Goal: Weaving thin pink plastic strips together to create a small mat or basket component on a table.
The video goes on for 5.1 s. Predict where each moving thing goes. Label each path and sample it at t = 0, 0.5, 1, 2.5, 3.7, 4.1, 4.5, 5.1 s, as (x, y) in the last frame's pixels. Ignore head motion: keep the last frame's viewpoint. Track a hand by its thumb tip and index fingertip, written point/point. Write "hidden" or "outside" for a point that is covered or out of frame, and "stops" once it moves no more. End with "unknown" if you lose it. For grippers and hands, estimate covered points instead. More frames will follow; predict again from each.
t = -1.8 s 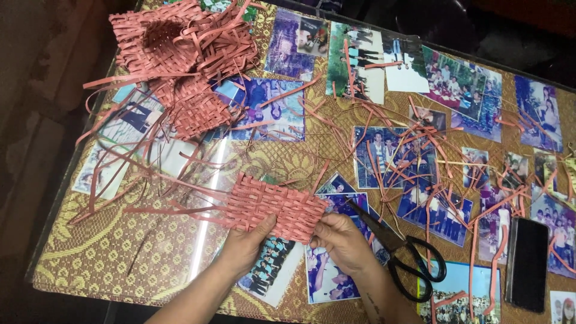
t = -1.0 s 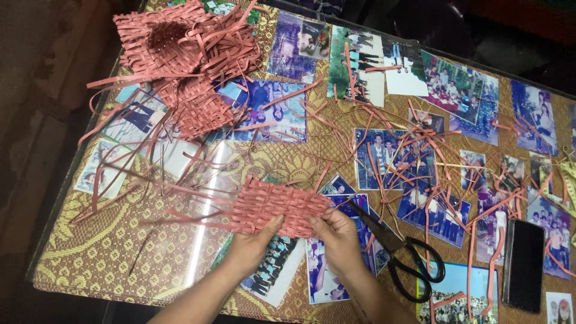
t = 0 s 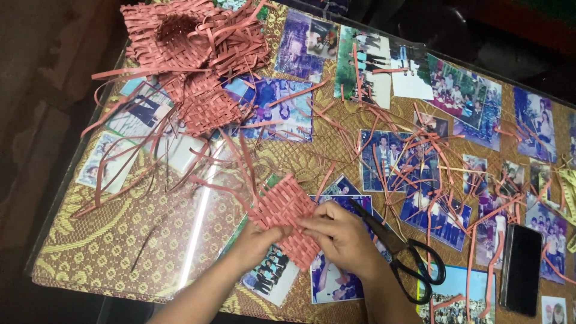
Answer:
small pink woven panel with loose strip ends: (288, 219) (296, 237) (267, 200) (265, 197) (263, 203) (265, 204) stops
left hand: (290, 228)/(297, 227) (298, 232)/(303, 229) (261, 202)/(267, 182) (277, 218)/(278, 219) (281, 220)/(284, 215) (283, 217)/(279, 205) (284, 221)/(274, 231) (284, 224)/(280, 226)
right hand: (310, 228)/(296, 219) (302, 242)/(307, 245) (321, 224)/(319, 226) (301, 231)/(295, 233) (297, 222)/(296, 230) stops

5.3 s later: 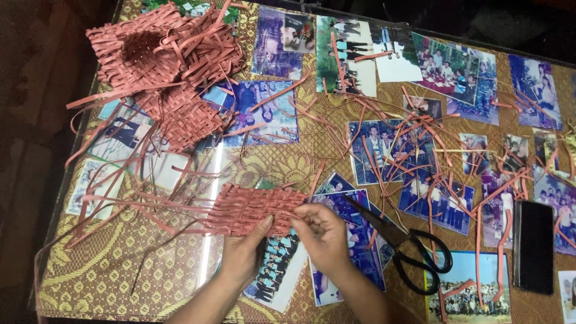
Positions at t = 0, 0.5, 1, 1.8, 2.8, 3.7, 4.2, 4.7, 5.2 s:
small pink woven panel with loose strip ends: (256, 212) (254, 208) (258, 210) (256, 209) (258, 224) (258, 234) stops
left hand: (271, 223)/(260, 199) (267, 221)/(258, 197) (274, 224)/(273, 215) (270, 222)/(263, 200) (258, 244)/(251, 235) (268, 237)/(258, 244) (254, 233)/(257, 237) (264, 238)/(261, 233) (260, 233)/(256, 242)
right hand: (295, 222)/(294, 214) (300, 220)/(298, 217) (296, 224)/(298, 223) (300, 233)/(299, 231) (294, 236)/(302, 245) (289, 251)/(295, 250) (291, 247)/(291, 247) (290, 248)/(290, 247) (293, 245)/(287, 241)

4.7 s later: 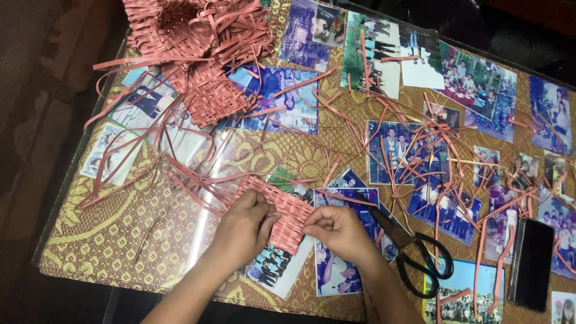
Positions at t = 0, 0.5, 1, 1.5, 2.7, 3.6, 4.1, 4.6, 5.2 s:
small pink woven panel with loose strip ends: (273, 212) (272, 213) (272, 212) (270, 213) (269, 207) (280, 219) (304, 191) (296, 197) (285, 188)
left hand: (280, 217)/(277, 213) (275, 212)/(271, 221) (277, 213)/(267, 214) (275, 214)/(275, 213) (267, 205)/(268, 185) (286, 274)/(279, 285) (289, 233)/(274, 244) (304, 206)/(306, 197) (281, 189)/(286, 216)
right hand: (303, 231)/(303, 229) (306, 228)/(300, 224) (303, 223)/(299, 217) (303, 226)/(306, 207) (305, 210)/(303, 207) (300, 207)/(298, 209) (312, 201)/(311, 201) (309, 210)/(307, 205) (297, 214)/(291, 210)

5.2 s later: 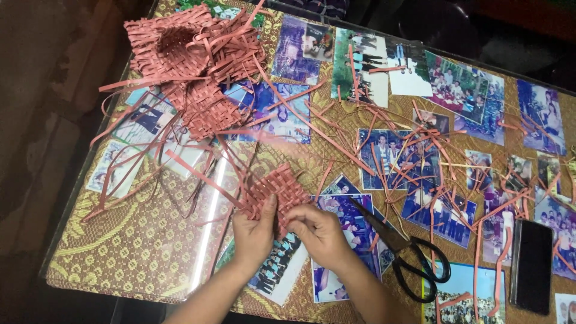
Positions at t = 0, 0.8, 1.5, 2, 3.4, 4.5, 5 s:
left hand: (273, 200)/(280, 226) (271, 201)/(263, 232) (278, 201)/(272, 234) (276, 200)/(279, 199) (278, 199)/(280, 191) (275, 200)/(277, 200) (286, 210)/(290, 213)
right hand: (290, 223)/(284, 220) (296, 210)/(294, 214) (302, 209)/(302, 216) (302, 215)/(301, 224) (299, 212)/(299, 211) (298, 211)/(298, 213) (300, 211)/(303, 214)

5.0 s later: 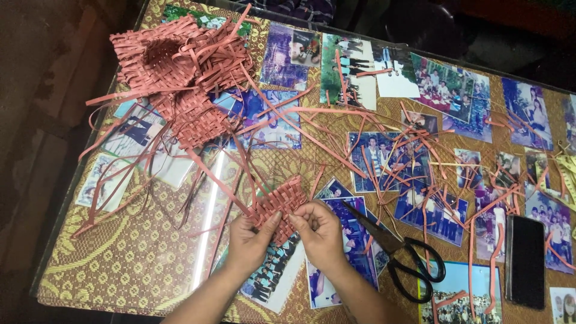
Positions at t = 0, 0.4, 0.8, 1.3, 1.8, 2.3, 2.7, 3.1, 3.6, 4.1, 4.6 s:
left hand: (278, 217)/(281, 220) (276, 216)/(271, 226) (279, 219)/(283, 216) (279, 226)/(277, 222) (285, 224)/(282, 229) (276, 217)/(265, 245) (279, 219)/(267, 242) (281, 223)/(284, 227) (285, 221)/(288, 226) (288, 227)/(286, 226) (290, 221)/(293, 216)
right hand: (292, 218)/(294, 220) (290, 217)/(291, 220) (292, 220)/(291, 219) (295, 217)/(300, 225) (295, 214)/(295, 219) (293, 216)/(293, 218) (294, 216)/(292, 216) (294, 217)/(295, 221) (296, 219)/(299, 226) (303, 219)/(305, 226) (300, 220)/(304, 228)

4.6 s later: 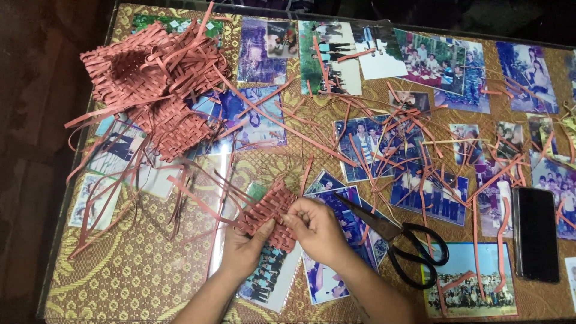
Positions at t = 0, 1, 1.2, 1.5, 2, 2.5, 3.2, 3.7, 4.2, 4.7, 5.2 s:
small pink woven panel with loose strip ends: (270, 214) (268, 212) (269, 217) (269, 219) (271, 218) (272, 217) (257, 208) (258, 202) (262, 206) (268, 212) (270, 218)
left hand: (274, 221)/(277, 217) (267, 217)/(264, 197) (272, 220)/(272, 205) (273, 221)/(271, 222) (273, 221)/(258, 240) (275, 223)/(265, 246) (244, 211)/(246, 185) (245, 212)/(257, 216) (271, 221)/(271, 216) (269, 225)/(274, 230) (272, 227)/(274, 219)
right hand: (286, 219)/(290, 227) (293, 206)/(301, 185) (280, 228)/(279, 201) (283, 228)/(277, 223) (282, 224)/(285, 227) (281, 219)/(300, 230) (281, 222)/(273, 217) (267, 238)/(268, 219) (274, 230)/(274, 220) (276, 227)/(275, 218) (278, 227)/(281, 231)

